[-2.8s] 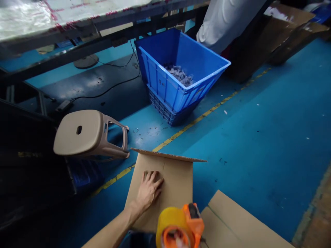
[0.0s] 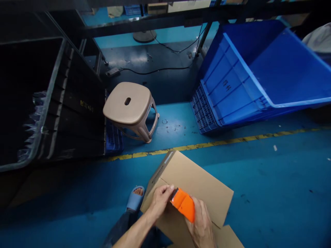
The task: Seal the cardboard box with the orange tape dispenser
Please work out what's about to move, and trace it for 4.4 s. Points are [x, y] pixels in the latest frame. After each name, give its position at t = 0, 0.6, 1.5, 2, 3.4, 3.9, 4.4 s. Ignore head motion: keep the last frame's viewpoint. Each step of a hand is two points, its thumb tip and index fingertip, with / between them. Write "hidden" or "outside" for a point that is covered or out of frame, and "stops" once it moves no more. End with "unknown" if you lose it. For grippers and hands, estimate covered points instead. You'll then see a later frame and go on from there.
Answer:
cardboard box: [187, 196] [188, 199] [187, 198] [187, 196] hidden [194, 192] [212, 190]
orange tape dispenser: [184, 205] [184, 208] [176, 193] [223, 231] [216, 199] [251, 231] [241, 231]
left hand: [175, 186]/[173, 199] [156, 171]/[156, 176] [173, 167]/[166, 159] [173, 164]/[167, 157] unknown
right hand: [189, 209]/[190, 197] [190, 214]/[186, 195] [184, 205]/[177, 184] outside/[219, 222] [214, 208]/[218, 193] [249, 239]/[269, 241] [239, 230]/[251, 232]

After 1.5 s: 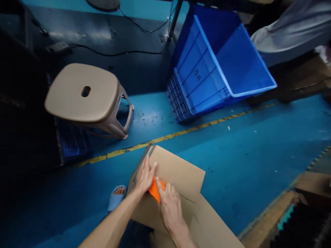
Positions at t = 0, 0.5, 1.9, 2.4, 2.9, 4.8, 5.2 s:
cardboard box: [168, 189] [168, 188] hidden [174, 182] [189, 178] [186, 178] [190, 184]
orange tape dispenser: [157, 189] [198, 208] [192, 184] [217, 200] [210, 202] [196, 199] [199, 227]
right hand: [165, 197]/[157, 180] [211, 220]/[195, 202] [191, 192]/[193, 179] [216, 206]/[228, 203] [209, 203]/[216, 200] [193, 214]/[204, 193] [198, 243]/[203, 218]

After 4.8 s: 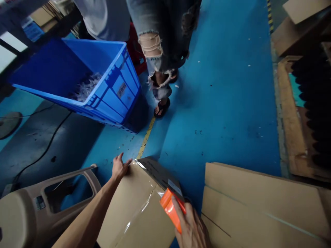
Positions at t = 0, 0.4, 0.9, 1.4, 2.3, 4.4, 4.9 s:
cardboard box: [137, 210] [143, 211] [148, 211] [156, 221] [154, 222] [128, 230] [133, 220]
orange tape dispenser: [173, 209] [202, 230] [204, 223] [168, 182] [204, 207] [176, 246] [179, 246]
left hand: [133, 155]/[127, 154] [141, 162]/[132, 154] [141, 168]/[137, 164] [139, 177]/[140, 179] [137, 176]/[136, 172] [136, 185]/[137, 188] [138, 160]/[137, 165]
right hand: [184, 225]/[173, 197] outside/[197, 218] [212, 235]/[208, 215] [170, 190]/[168, 175] [204, 204]/[205, 193] outside/[177, 233] unknown

